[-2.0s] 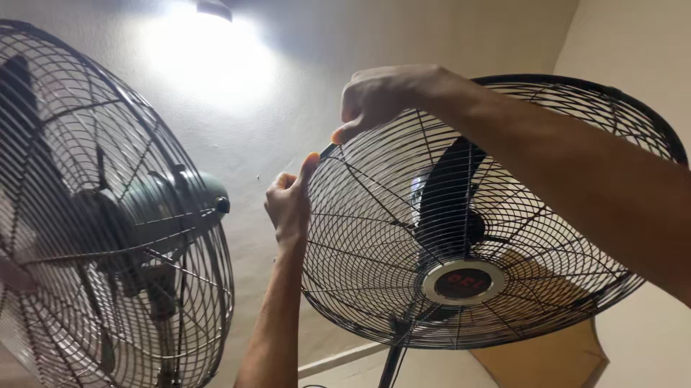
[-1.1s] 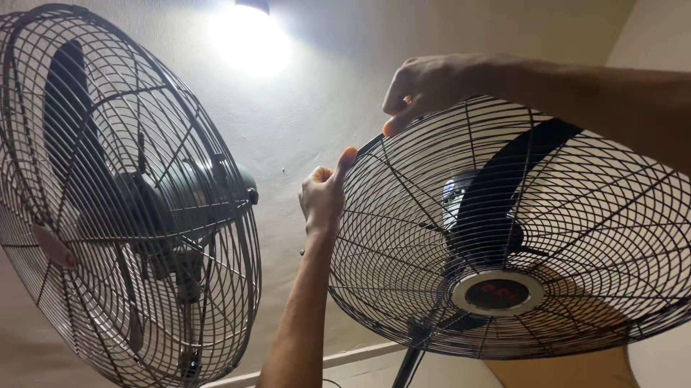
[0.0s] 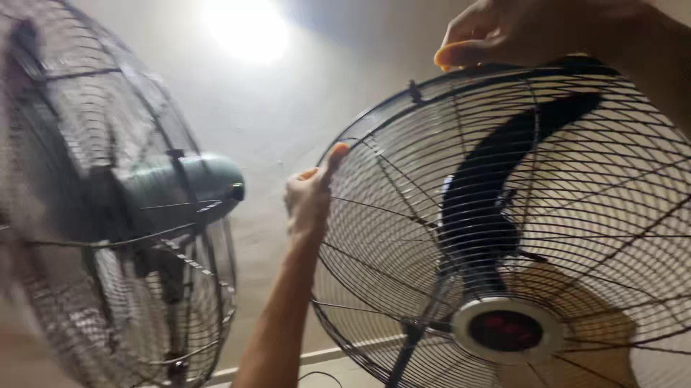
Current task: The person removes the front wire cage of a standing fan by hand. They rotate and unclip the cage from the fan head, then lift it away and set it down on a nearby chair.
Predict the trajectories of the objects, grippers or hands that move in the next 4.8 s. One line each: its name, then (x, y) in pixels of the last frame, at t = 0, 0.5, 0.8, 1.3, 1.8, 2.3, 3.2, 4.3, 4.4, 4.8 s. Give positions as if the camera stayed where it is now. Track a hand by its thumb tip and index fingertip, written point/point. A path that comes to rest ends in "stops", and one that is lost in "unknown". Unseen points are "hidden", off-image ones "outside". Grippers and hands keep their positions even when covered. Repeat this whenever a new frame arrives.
black wire front fan cage with red logo: (513, 259) (535, 271) (532, 267) (567, 271) (577, 273) (578, 276) (550, 249) (531, 245) (531, 244) (539, 245)
left hand: (342, 145)/(323, 191) (353, 149)/(327, 191) (359, 153)/(331, 190) (365, 162)/(343, 196) (373, 166)/(350, 195) (379, 159)/(350, 189) (382, 140)/(356, 168) (403, 175)/(364, 152) (404, 184)/(370, 153) (419, 206)/(378, 152)

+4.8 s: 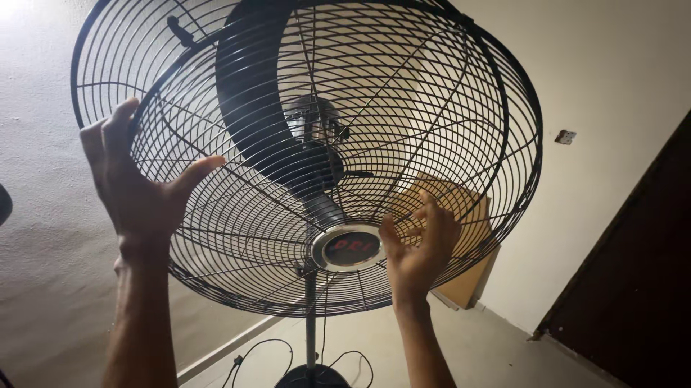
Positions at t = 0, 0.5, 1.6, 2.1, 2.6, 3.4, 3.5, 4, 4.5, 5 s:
black wire front fan cage with red logo: (341, 167) (345, 170) (340, 162) (340, 155) (335, 140) (347, 160) (344, 159) (341, 158) (321, 156) (315, 157)
left hand: (215, 166)/(140, 117) (212, 169)/(146, 138) (216, 138)/(142, 114) (224, 230)/(212, 239) (267, 241)/(275, 253) (280, 243)/(269, 253) (277, 242)/(270, 254) (248, 248)/(250, 261) (232, 255)/(228, 264) (253, 232)/(243, 249)
right hand: (381, 214)/(417, 193) (391, 232)/(456, 201) (361, 240)/(424, 234) (373, 234)/(427, 230) (377, 224)/(423, 223) (386, 234)/(427, 227) (394, 233)/(427, 227) (416, 230)/(432, 235) (401, 231)/(447, 219) (396, 223)/(441, 214)

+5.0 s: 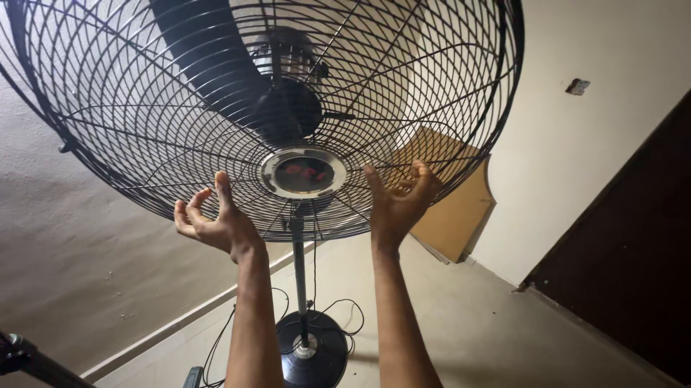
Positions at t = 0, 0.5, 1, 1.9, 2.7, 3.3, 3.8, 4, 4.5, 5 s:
black wire front fan cage with red logo: (281, 95) (283, 92) (280, 88) (279, 84) (281, 85) (299, 83) (295, 83) (295, 75) (283, 73) (279, 91)
left hand: (218, 173)/(212, 193) (218, 167)/(208, 192) (218, 167)/(205, 191) (310, 118)/(245, 104) (306, 121)/(231, 52) (293, 118)/(237, 50) (266, 116)/(229, 51) (262, 110)/(228, 49) (259, 92)/(231, 25) (262, 96)/(227, 29)
right hand: (366, 168)/(412, 160) (379, 173)/(412, 164) (381, 151)/(411, 158) (377, 141)/(461, 129) (379, 108)/(444, 77) (384, 118)/(415, 80) (372, 113)/(403, 78) (371, 110)/(402, 73) (376, 101)/(408, 70) (379, 109)/(412, 81)

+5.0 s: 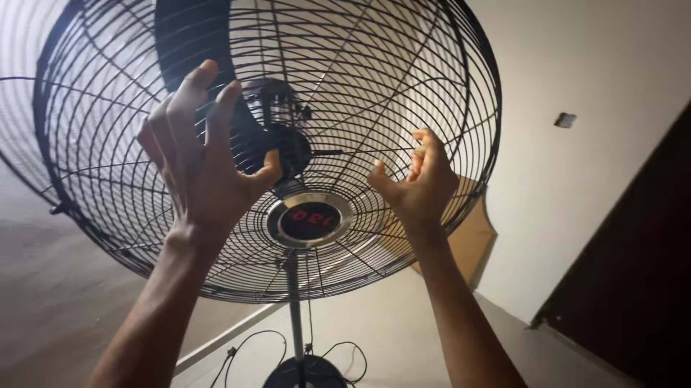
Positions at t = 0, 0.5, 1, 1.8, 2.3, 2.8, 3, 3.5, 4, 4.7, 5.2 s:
black wire front fan cage with red logo: (281, 145) (281, 144) (271, 145) (268, 164) (276, 173) (273, 164) (275, 165) (255, 170) (256, 169) (234, 177) (228, 176)
left hand: (263, 151)/(230, 94) (264, 150)/(216, 121) (260, 156)/(231, 125) (256, 168)/(226, 138) (254, 177)/(222, 146) (253, 170)/(218, 129) (254, 169)/(220, 130) (261, 169)/(231, 131) (255, 172)/(225, 135) (247, 172)/(216, 135) (241, 173)/(211, 135)
right hand: (379, 158)/(412, 131) (375, 161)/(406, 136) (371, 165)/(401, 141) (359, 176)/(386, 150) (355, 181)/(381, 157) (355, 176)/(384, 153) (355, 175)/(383, 150) (356, 176)/(383, 152) (349, 180)/(379, 154) (327, 174)/(370, 102) (285, 135)/(341, 46)

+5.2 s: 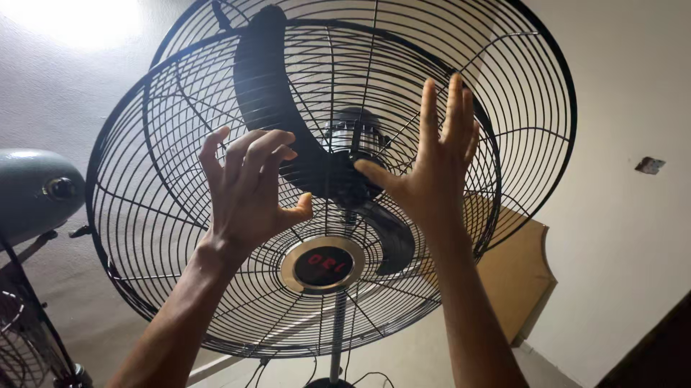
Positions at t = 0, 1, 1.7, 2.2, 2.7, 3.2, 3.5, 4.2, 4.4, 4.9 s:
black wire front fan cage with red logo: (300, 199) (292, 212) (314, 199) (321, 201) (311, 205) (310, 201) (310, 200) (319, 200) (328, 204) (342, 201)
left hand: (311, 197)/(291, 160) (306, 199)/(287, 161) (299, 203)/(277, 162) (230, 52)/(201, 32) (206, 30)/(191, 21) (204, 34)/(204, 41) (199, 21)/(181, 30) (198, 22)/(190, 35) (229, 24)/(202, 55) (236, 25)/(194, 48)
right hand: (358, 166)/(428, 85) (352, 132)/(398, 36) (352, 123)/(396, 43) (345, 112)/(391, 40) (337, 123)/(382, 54) (339, 127)/(390, 57) (342, 126)/(391, 56) (336, 113)/(383, 40) (343, 113)/(387, 35) (333, 98)/(380, 26)

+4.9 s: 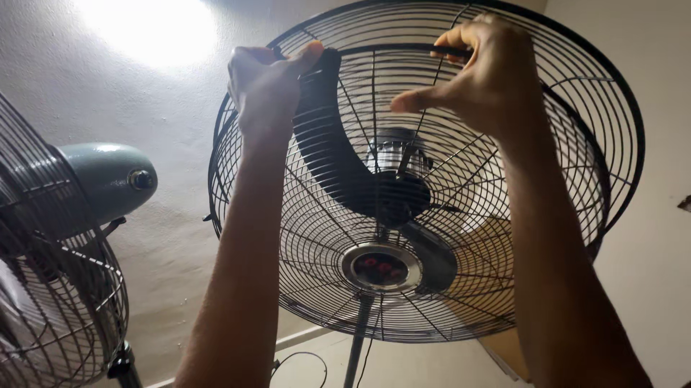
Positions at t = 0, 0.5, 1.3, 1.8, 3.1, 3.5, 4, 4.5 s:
black wire front fan cage with red logo: (402, 205) (404, 214) (409, 211) (450, 191) (352, 337) outside outside outside
left hand: (322, 44)/(278, 62) (297, 37)/(284, 62) (290, 43)/(284, 54) (312, 32)/(271, 61) (292, 212)/(304, 227) (269, 292)/(285, 305) outside outside
right hand: (403, 111)/(449, 45) (411, 108)/(454, 42) (440, 25)/(448, 30) outside (352, 283)/(387, 232) (335, 367)/(363, 300) outside outside

